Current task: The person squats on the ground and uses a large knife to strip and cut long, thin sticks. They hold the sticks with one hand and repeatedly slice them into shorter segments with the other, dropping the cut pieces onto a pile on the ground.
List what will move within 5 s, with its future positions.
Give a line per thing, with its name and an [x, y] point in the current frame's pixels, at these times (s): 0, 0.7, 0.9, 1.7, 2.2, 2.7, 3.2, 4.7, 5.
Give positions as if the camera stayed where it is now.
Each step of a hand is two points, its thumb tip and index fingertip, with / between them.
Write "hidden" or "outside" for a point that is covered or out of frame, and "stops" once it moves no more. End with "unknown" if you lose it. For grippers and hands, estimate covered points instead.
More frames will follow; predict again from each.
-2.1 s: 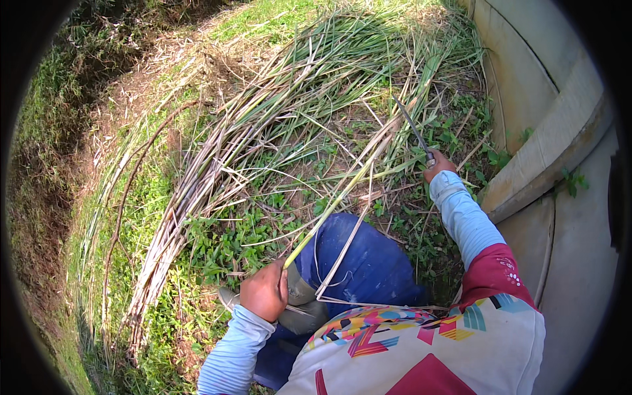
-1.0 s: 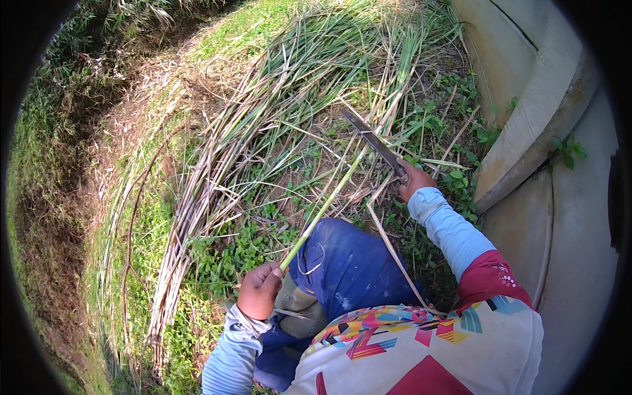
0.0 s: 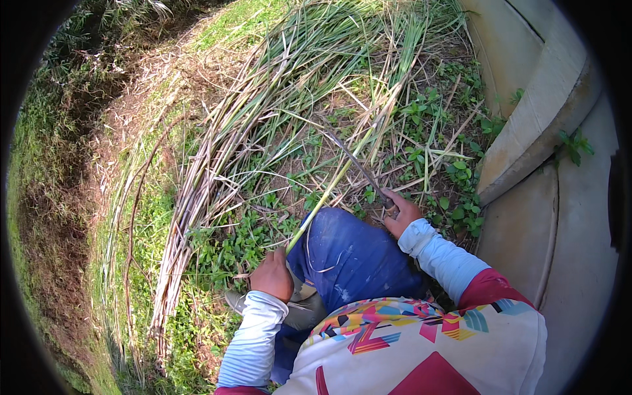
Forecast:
large machete knife: [359, 168] [327, 181] [392, 102] [378, 112] [345, 158] [326, 199] [422, 119] [326, 225] [316, 246]
long yellow-green cane stalk: [332, 186] [335, 184] [353, 182] [338, 187] [336, 192] [323, 203] [322, 201] [323, 220] [325, 222]
left hand: [281, 262]/[279, 251] [298, 253]/[304, 266] [309, 256]/[316, 269] [303, 265]/[312, 276] [290, 285]/[293, 289] [266, 287]/[262, 288] [246, 305]/[242, 299] [268, 300]/[276, 312] [281, 309]/[279, 312]
right hand: [387, 216]/[384, 188] [389, 208]/[371, 182] [416, 150]/[412, 122] [406, 159]/[397, 131] [403, 181]/[387, 157] [386, 228]/[368, 204] [425, 154]/[426, 130] [388, 240]/[368, 222] [378, 254]/[356, 238]

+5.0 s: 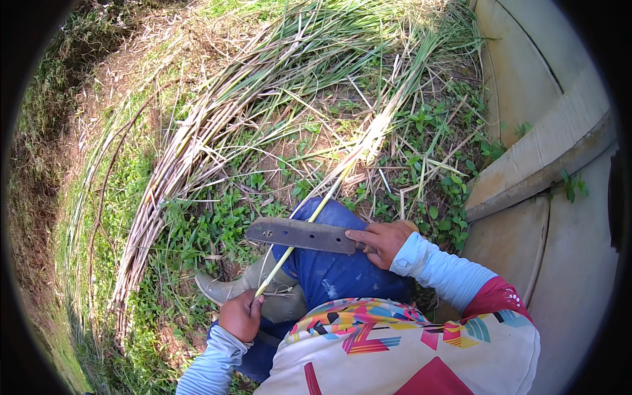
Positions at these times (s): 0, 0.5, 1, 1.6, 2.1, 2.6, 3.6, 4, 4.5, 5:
large machete knife: [306, 236] [398, 132] [355, 159] [321, 214] [393, 138] [350, 170] [387, 147] [358, 158] [331, 196] [381, 130]
left hand: [260, 299]/[257, 302] [260, 309]/[257, 309] [260, 308]/[258, 311] [247, 313]/[244, 318] [230, 325]/[226, 324] [220, 321]/[217, 326] [241, 313]/[238, 317] [244, 313]/[247, 325] [255, 320]/[256, 325] [248, 332]/[251, 336]
right hand: [370, 252]/[351, 233] [412, 175]/[410, 150] [393, 199]/[385, 174] [385, 226]/[365, 208] [412, 185]/[412, 160] [392, 206]/[382, 181] [410, 198]/[407, 171] [401, 197]/[391, 170] [386, 227]/[371, 206] [401, 173]/[395, 147]

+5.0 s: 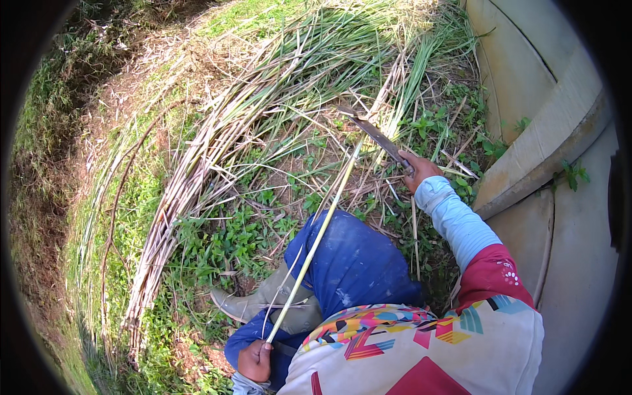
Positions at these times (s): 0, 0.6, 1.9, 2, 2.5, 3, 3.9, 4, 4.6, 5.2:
large machete knife: [383, 141] [360, 151] [322, 217] [331, 213] [336, 227] [346, 200] [375, 140] [361, 153] [429, 125] [317, 226]
long yellow-green cane stalk: [326, 223] [332, 232] [317, 237] [324, 236] [329, 244] [329, 234] [323, 215] [323, 213] [324, 202] [309, 218]
left hand: [266, 344]/[268, 349] [265, 355]/[266, 352] [270, 357]/[269, 350] [268, 358]/[267, 352] [256, 371]/[263, 372] [286, 344]/[277, 327] [276, 315]/[276, 311] [277, 313]/[276, 309] [266, 298]/[263, 294] [262, 282]/[256, 279]
right hand: [406, 181]/[398, 156] [398, 192]/[385, 170] [388, 229]/[371, 208] [390, 226]/[373, 205] [396, 237]/[379, 215] [393, 231]/[380, 208] [405, 182]/[399, 158] [400, 195]/[392, 170] [427, 145]/[428, 124] [384, 239]/[363, 222]

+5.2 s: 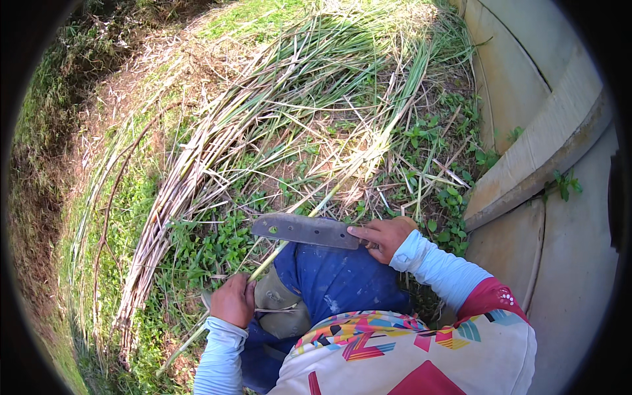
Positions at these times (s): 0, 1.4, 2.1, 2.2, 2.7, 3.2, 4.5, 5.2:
large machete knife: [309, 231] [349, 160] [333, 196] [362, 169] [386, 163] [384, 135] [316, 205] [354, 156]
long yellow-green cane stalk: [302, 223] [280, 231] [302, 231] [305, 235] [329, 234] [314, 227] stops
left hand: [254, 285]/[247, 281] [213, 308]/[209, 303] [217, 324]/[214, 320] [217, 330]/[215, 325] [238, 339]/[241, 341] [240, 359]/[249, 362] [286, 280]/[284, 281] [255, 327]/[254, 326]
right hand: [376, 247]/[355, 229] [391, 183]/[379, 166] [386, 221]/[373, 198] [398, 201]/[390, 178] [407, 210]/[407, 187] [405, 176]/[402, 154] [375, 224]/[359, 202] [393, 192]/[386, 169]

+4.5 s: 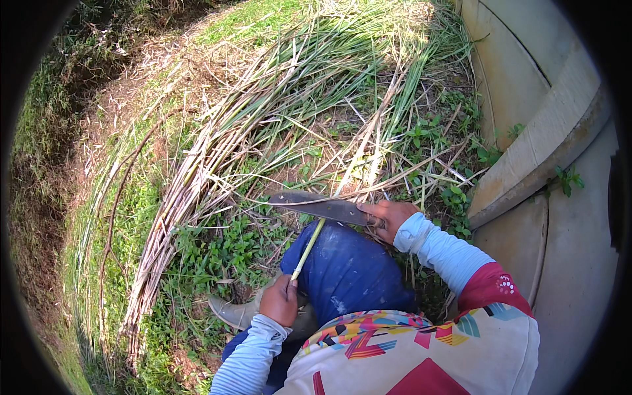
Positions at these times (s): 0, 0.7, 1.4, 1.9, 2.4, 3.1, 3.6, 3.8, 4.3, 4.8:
large machete knife: [322, 207] [358, 157] [350, 192] [377, 175] [368, 164] [312, 196] [343, 178] [344, 187] [338, 185] [307, 176]
long yellow-green cane stalk: [320, 225] [320, 229] [305, 249] [295, 245] [276, 258] [280, 233] [304, 234] [307, 238] [306, 226] [302, 219]
left hand: [293, 282]/[292, 283] [263, 330]/[262, 328] [242, 314]/[237, 310] [228, 313]/[223, 309] [211, 323]/[206, 318] [228, 319]/[226, 315] [240, 330]/[238, 328] [238, 335]/[234, 331] [250, 333]/[253, 333] [252, 313]/[263, 320]
right hand: [381, 225]/[365, 203] [398, 192]/[390, 170] [401, 226]/[386, 201] [408, 217]/[403, 192] [403, 193]/[393, 173] [367, 225]/[352, 202] [390, 213]/[379, 187] [399, 211]/[382, 187] [383, 223]/[372, 197] [347, 217]/[339, 191]

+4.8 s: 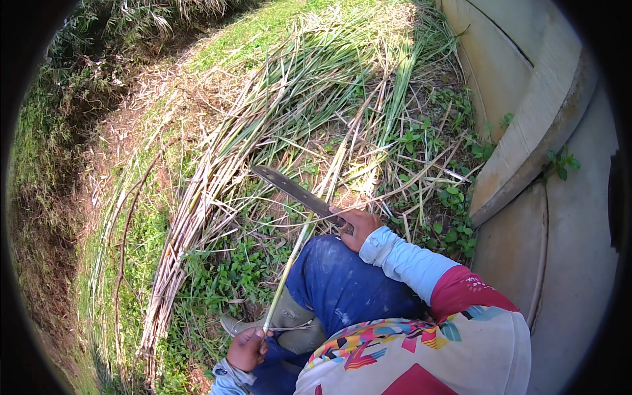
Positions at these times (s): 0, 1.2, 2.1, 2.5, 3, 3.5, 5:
large machete knife: [301, 196] [337, 190] [385, 149] [316, 230] [354, 182] [281, 206] [335, 228]
long yellow-green cane stalk: [301, 237] [313, 232] [308, 233] [313, 252] [294, 245] [269, 233] [335, 244]
left hand: [260, 330]/[271, 336] [284, 295]/[287, 295] [243, 328]/[245, 330] [256, 333]/[254, 339] [239, 325]/[235, 330] [220, 290]/[217, 299] [318, 288]/[316, 282]
right hand: [345, 231]/[334, 207] [382, 216]/[369, 194] [400, 189]/[397, 168] [375, 250]/[360, 230] [383, 227]/[380, 201] [333, 242]/[318, 217] [389, 250]/[370, 229]

